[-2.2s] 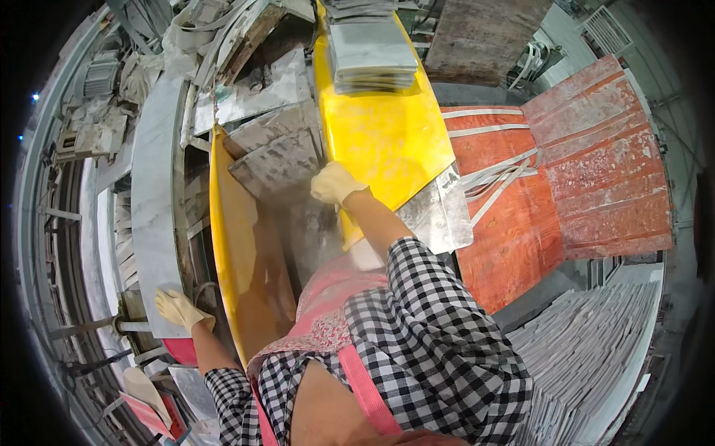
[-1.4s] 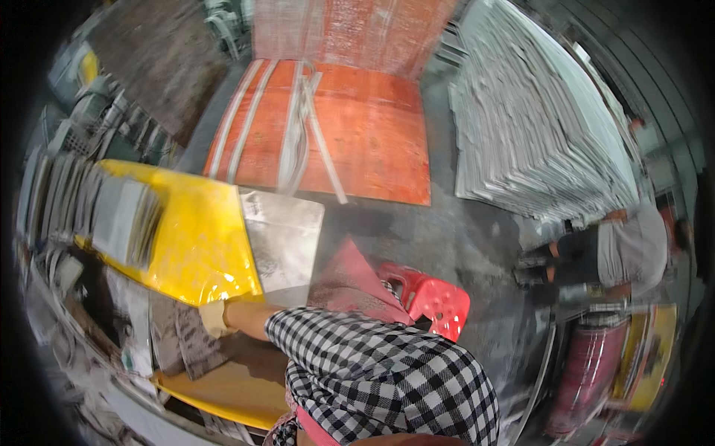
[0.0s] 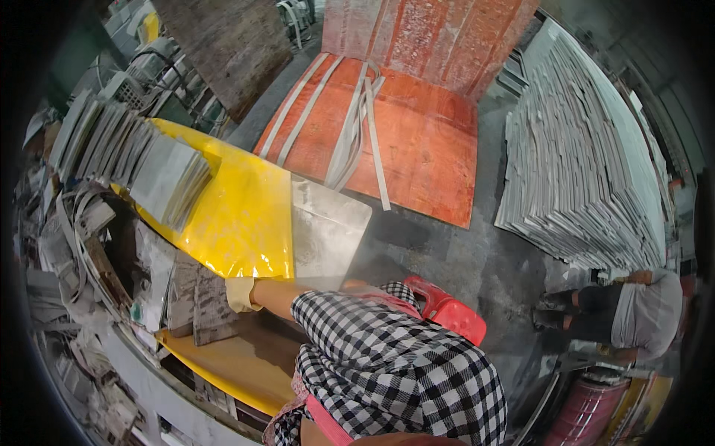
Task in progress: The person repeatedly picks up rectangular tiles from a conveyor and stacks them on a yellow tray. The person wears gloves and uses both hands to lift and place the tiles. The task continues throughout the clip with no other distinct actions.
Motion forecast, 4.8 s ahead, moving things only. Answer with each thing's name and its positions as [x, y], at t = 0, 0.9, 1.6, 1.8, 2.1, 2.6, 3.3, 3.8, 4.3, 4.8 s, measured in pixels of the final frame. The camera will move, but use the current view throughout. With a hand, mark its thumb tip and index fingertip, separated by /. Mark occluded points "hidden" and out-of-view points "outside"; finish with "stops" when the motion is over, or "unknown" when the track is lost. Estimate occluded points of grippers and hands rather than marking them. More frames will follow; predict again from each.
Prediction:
left hand: [197, 371]/[186, 373] outside [280, 445]/outside [280, 445]/outside [282, 445]/outside [288, 445]/outside outside unknown
right hand: [243, 304]/[243, 303] [250, 294]/[251, 291] [241, 276]/[237, 263] [248, 265]/[231, 260] [245, 275]/[235, 264] [239, 275]/[239, 263] [241, 281]/[241, 268] [241, 280]/[241, 268] [246, 284]/[252, 270] [247, 284]/[251, 278]

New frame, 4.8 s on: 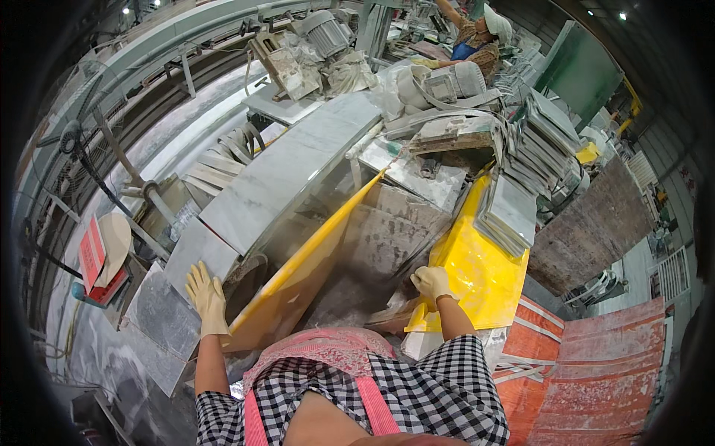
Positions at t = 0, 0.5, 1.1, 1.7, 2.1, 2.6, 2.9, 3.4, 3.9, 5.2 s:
grey marble tile: [201, 261] [199, 264] [196, 266] [194, 271] [192, 271] [194, 281] [191, 284] [189, 303] [210, 255] [430, 207]
left hand: [214, 280]/[199, 262] [212, 282]/[196, 265] [210, 283]/[194, 267] [207, 284]/[191, 271] [207, 282]/[192, 271] [192, 279]/[172, 268] [183, 280]/[167, 269] [166, 303]/[168, 306] [172, 263]/[182, 262] [400, 186]/[405, 189]
right hand: [416, 276]/[419, 280] [414, 278]/[419, 282] [413, 276]/[419, 281] [412, 276]/[418, 280] [415, 276]/[421, 280] [414, 275]/[423, 280] [415, 276]/[423, 280] [417, 275]/[427, 280] [405, 253]/[399, 257] [450, 227]/[448, 226]

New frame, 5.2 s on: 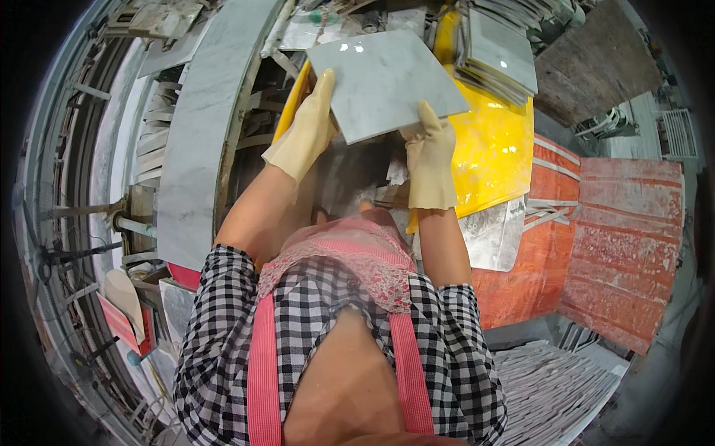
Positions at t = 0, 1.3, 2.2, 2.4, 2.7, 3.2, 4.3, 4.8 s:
grey marble tile: [385, 81] [512, 49] [495, 49] [492, 48] [497, 45] [499, 47] [499, 47] hidden
grey marble tile: [188, 232] [188, 232] [188, 232] [188, 232] [188, 232] [184, 261] [257, 102] [530, 52]
left hand: [334, 71]/[345, 67] [381, 97]/[385, 91] [469, 55]/[455, 37] [471, 56]/[449, 41] [471, 77]/[468, 55] [170, 237]/[154, 231] [211, 99]/[214, 102] [500, 29]/[495, 36]
right hand: [423, 100]/[420, 96] [527, 70]/[524, 75] [536, 73]/[540, 64] [511, 75]/[518, 64] [519, 73]/[524, 62] [433, 148]/[431, 134] [455, 141]/[449, 128] [551, 82]/[551, 76]

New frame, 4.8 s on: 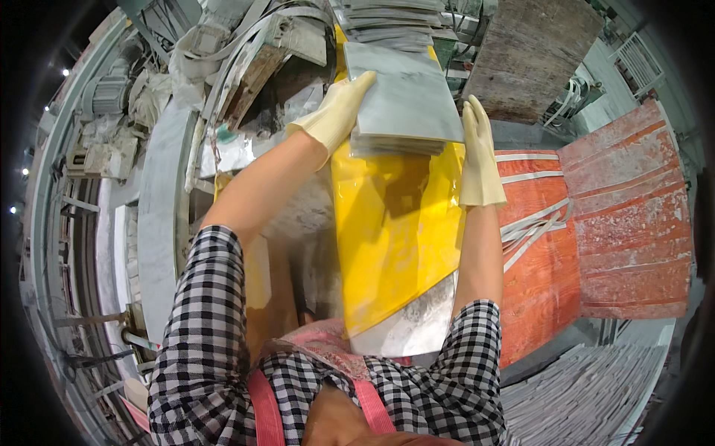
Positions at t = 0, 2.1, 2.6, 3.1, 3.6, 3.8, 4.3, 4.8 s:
grey marble tile: [402, 93] [351, 108] hidden hidden hidden hidden hidden hidden
grey marble tile: hidden [249, 192] [365, 114] [373, 107] [387, 100] [392, 99] [394, 95] [380, 93]
left hand: [370, 79]/[374, 87] [185, 189]/[197, 188] [321, 114]/[325, 113] [330, 105]/[318, 112] [349, 91]/[342, 88] [353, 85]/[348, 83] [350, 84]/[344, 81] [156, 269]/[149, 262]
right hand: [459, 107]/[462, 95] [418, 133]/[424, 115] [419, 101]/[414, 89] [430, 96]/[427, 87] [428, 111]/[440, 90] [434, 107]/[433, 98] [446, 105]/[445, 102] [406, 125]/[413, 103]

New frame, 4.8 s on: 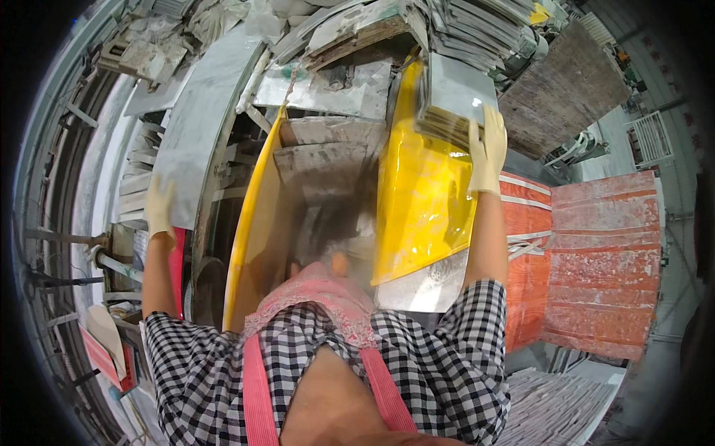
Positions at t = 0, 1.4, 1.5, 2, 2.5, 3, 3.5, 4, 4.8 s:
grey marble tile: [179, 197] [461, 97] [459, 98] [467, 94] [467, 94] [467, 94] [467, 94] hidden hidden
grey marble tile: [194, 134] [194, 134] [194, 134] [194, 134] [178, 211] [168, 197] [157, 147] [467, 93] [465, 92]
left hand: [172, 180]/[165, 171] [441, 87]/[423, 75] [441, 89]/[425, 78] [338, 118]/[343, 109] [156, 216]/[152, 218] [147, 205]/[146, 204] [123, 156]/[130, 154] [430, 66]/[427, 72] [442, 81]/[419, 70]
right hand: [473, 120]/[483, 106] [492, 119]/[490, 107] [493, 121]/[489, 110] [516, 131]/[523, 126] [428, 218]/[431, 208] [434, 218]/[433, 208] [455, 194]/[453, 185] [519, 140]/[516, 132] [491, 113]/[496, 104]

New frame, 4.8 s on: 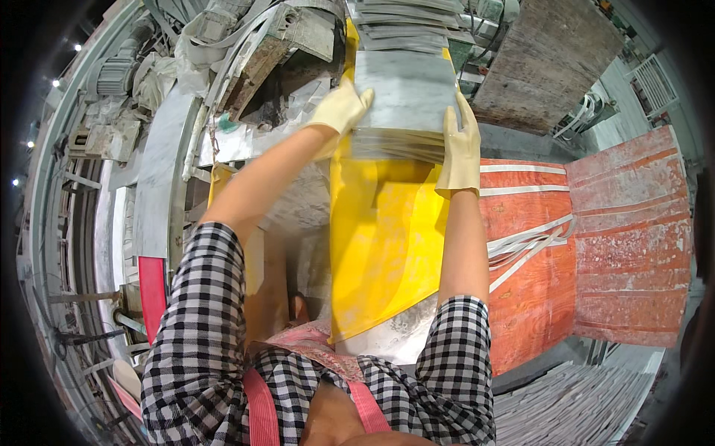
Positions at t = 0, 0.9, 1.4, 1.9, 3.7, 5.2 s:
left hand: [373, 87]/[350, 81] [255, 173]/[264, 158] [366, 97]/[353, 88] [379, 94]/[366, 79] [183, 257]/[172, 242] [184, 259]/[171, 245]
right hand: [449, 107]/[457, 93] [446, 100]/[457, 84] [457, 104]/[463, 99] [461, 111]/[458, 105] [421, 248]/[435, 225] [422, 251]/[436, 229]

